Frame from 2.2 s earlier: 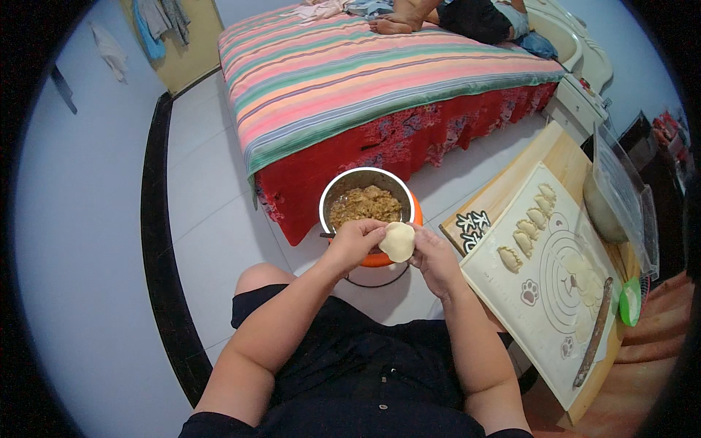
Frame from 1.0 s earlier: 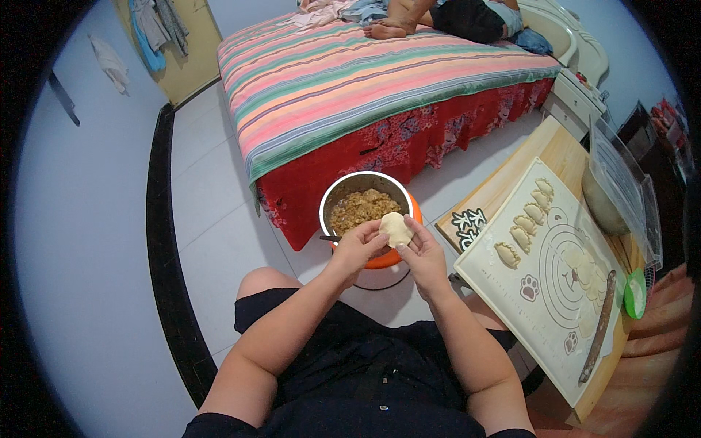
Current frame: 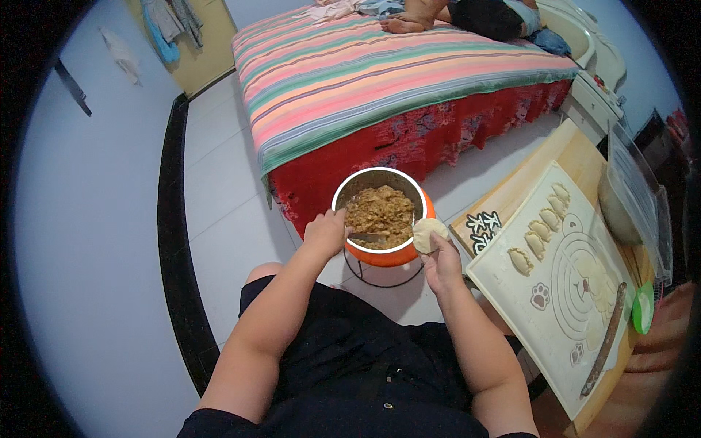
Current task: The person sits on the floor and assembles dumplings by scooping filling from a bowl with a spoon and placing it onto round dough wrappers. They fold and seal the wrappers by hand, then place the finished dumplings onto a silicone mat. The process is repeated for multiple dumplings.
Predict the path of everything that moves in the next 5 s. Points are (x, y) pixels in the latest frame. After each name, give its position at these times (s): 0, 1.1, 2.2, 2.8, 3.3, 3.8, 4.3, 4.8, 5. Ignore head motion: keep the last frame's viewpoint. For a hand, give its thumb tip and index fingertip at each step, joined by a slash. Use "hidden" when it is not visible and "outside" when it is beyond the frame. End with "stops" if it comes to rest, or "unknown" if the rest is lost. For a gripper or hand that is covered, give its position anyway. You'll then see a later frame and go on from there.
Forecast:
round dough wrapper / dumpling: (429, 234) (434, 245) (435, 248) (432, 249) (423, 239) (420, 242) (434, 241) stops
flat metal filling spoon: (363, 237) (368, 225) (376, 231) (379, 226) (389, 228) (394, 229) (374, 213) (389, 225) (381, 230)
left hand: (348, 231)/(344, 213) (364, 219)/(364, 221) (361, 222)/(366, 225) (359, 221)/(365, 222) (365, 223)/(374, 222) (363, 228)/(373, 225) (353, 208)/(359, 208) (383, 227)/(384, 225) (374, 223)/(377, 226)
right hand: (433, 231)/(430, 224) (437, 238)/(434, 234) (445, 239)/(439, 237) (445, 238)/(435, 235) (443, 229)/(424, 225) (443, 227)/(421, 225) (452, 234)/(440, 230) stops

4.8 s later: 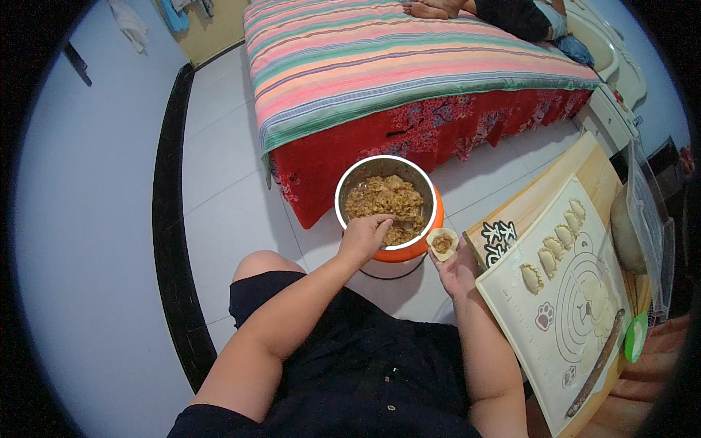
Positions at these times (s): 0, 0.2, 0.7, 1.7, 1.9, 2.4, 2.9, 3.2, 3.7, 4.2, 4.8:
flat metal filling spoon: (396, 220) (388, 224) (383, 224) (391, 223) (387, 224) (377, 215) (383, 224) (378, 220) (385, 220) (383, 228) (389, 214)
left hand: (390, 221)/(391, 219) (381, 215)/(382, 218) (372, 213)/(372, 217) (375, 219)/(379, 219) (369, 213)/(374, 215) (357, 206)/(363, 207) (365, 211)/(370, 214) (352, 209)/(359, 212) (370, 214)/(375, 216) (360, 217)/(366, 219) (358, 204)/(367, 207)

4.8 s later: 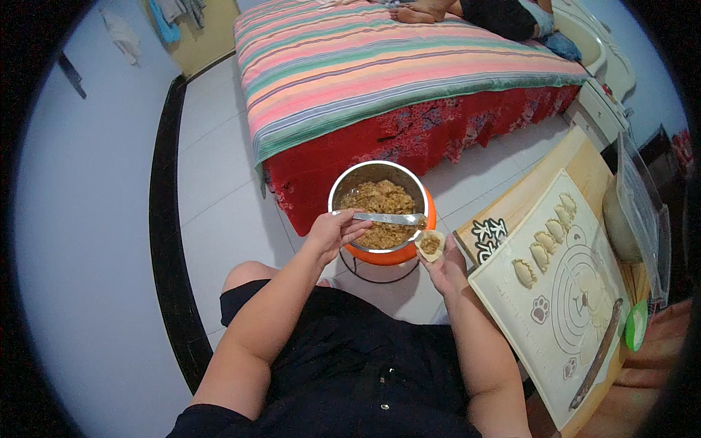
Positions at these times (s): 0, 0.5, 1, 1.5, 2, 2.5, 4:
round dough wrapper / dumpling: (430, 245) (425, 243) (418, 249) (415, 252) (416, 249) (412, 253) (402, 248)
flat metal filling spoon: (381, 218) (402, 224) (395, 225) (390, 229) (377, 216) (354, 226) (354, 226)
left hand: (350, 209)/(360, 211) (367, 215)/(378, 215) (360, 209)/(368, 212) (354, 209)/(363, 214) (343, 200)/(351, 204) (347, 212)/(339, 189) (394, 228)/(414, 237)
right hand: (450, 236)/(433, 231) (447, 233)/(428, 229) (444, 230)/(416, 228) (439, 230)/(411, 232) (437, 231)/(412, 234) (435, 232)/(405, 237) (416, 263)/(412, 254)

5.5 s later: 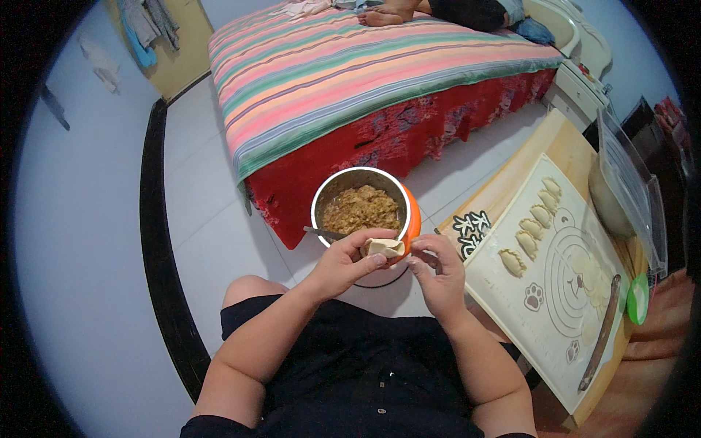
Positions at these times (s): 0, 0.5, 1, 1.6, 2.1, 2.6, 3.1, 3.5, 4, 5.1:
round dough wrapper / dumpling: (384, 250) (388, 255) (388, 256) (387, 260) (389, 261) (388, 259) (393, 268) (391, 266) (392, 255) (398, 262)
left hand: (385, 257)/(393, 233) (388, 262)/(396, 240) (390, 267)/(397, 242) (389, 270)/(398, 245) (393, 272)/(399, 247) (391, 274)/(391, 244) (394, 278)/(396, 262) (393, 276)/(396, 255) (398, 270)/(402, 235) (397, 272)/(406, 261)
right hand: (411, 260)/(417, 244) (406, 264)/(410, 255) (409, 264)/(410, 252) (409, 265)/(410, 252) (407, 268)/(408, 256) (413, 265)/(413, 250) (410, 268)/(409, 255) (408, 269)/(408, 255) (409, 262)/(411, 252) (413, 263)/(413, 250)

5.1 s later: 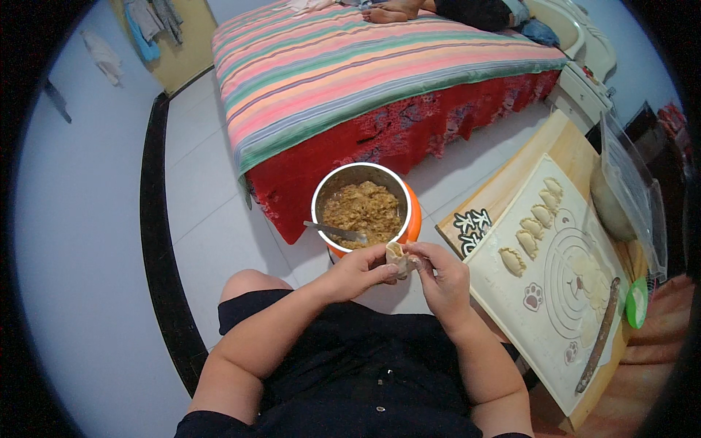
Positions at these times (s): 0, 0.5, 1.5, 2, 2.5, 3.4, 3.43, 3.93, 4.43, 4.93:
round dough wrapper / dumpling: (399, 258) (399, 263) (398, 267) (402, 267) (400, 271) (399, 264) (400, 264) (399, 275) stops
left hand: (398, 268)/(406, 257) (399, 273)/(408, 261) (398, 262)/(405, 267) (399, 264)/(411, 261) (400, 263)/(413, 260) (397, 255)/(407, 243) (398, 256)/(407, 243) (398, 258)/(410, 250) (400, 262)/(413, 247) (400, 265)/(413, 244)
right hand: (414, 260)/(414, 247) (407, 265)/(409, 254) (412, 260)/(413, 248) (415, 259)/(416, 233) (415, 258)/(416, 238) (409, 258)/(415, 229) (409, 258)/(414, 230) (408, 262)/(407, 238) stops

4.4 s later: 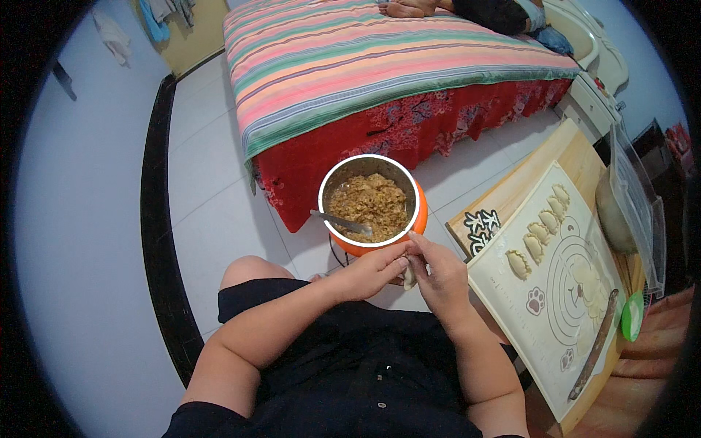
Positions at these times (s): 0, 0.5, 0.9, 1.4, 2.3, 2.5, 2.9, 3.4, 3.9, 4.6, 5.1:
round dough wrapper / dumpling: (407, 274) (408, 269) (407, 263) (407, 256) (400, 248) (401, 253) (400, 255) (425, 297) (516, 296) (506, 281) (532, 314)
left hand: (407, 257)/(420, 243) (407, 261)/(420, 240) (406, 260)/(416, 238) (408, 261)/(419, 235) (407, 253)/(414, 236) (410, 258)/(417, 240) (408, 256)/(417, 244) (425, 255)/(443, 262) (469, 281)/(471, 262) (458, 277)/(460, 254) (449, 276)/(452, 254)
right hand: (417, 258)/(416, 231) (420, 259)/(421, 233) (421, 257)/(422, 233) (422, 256)/(426, 233) (421, 254)/(431, 228) (421, 254)/(430, 228) (418, 260)/(425, 233) (423, 311)/(432, 272) (506, 301)/(516, 285) (511, 293)/(517, 275) (531, 321)/(539, 305)

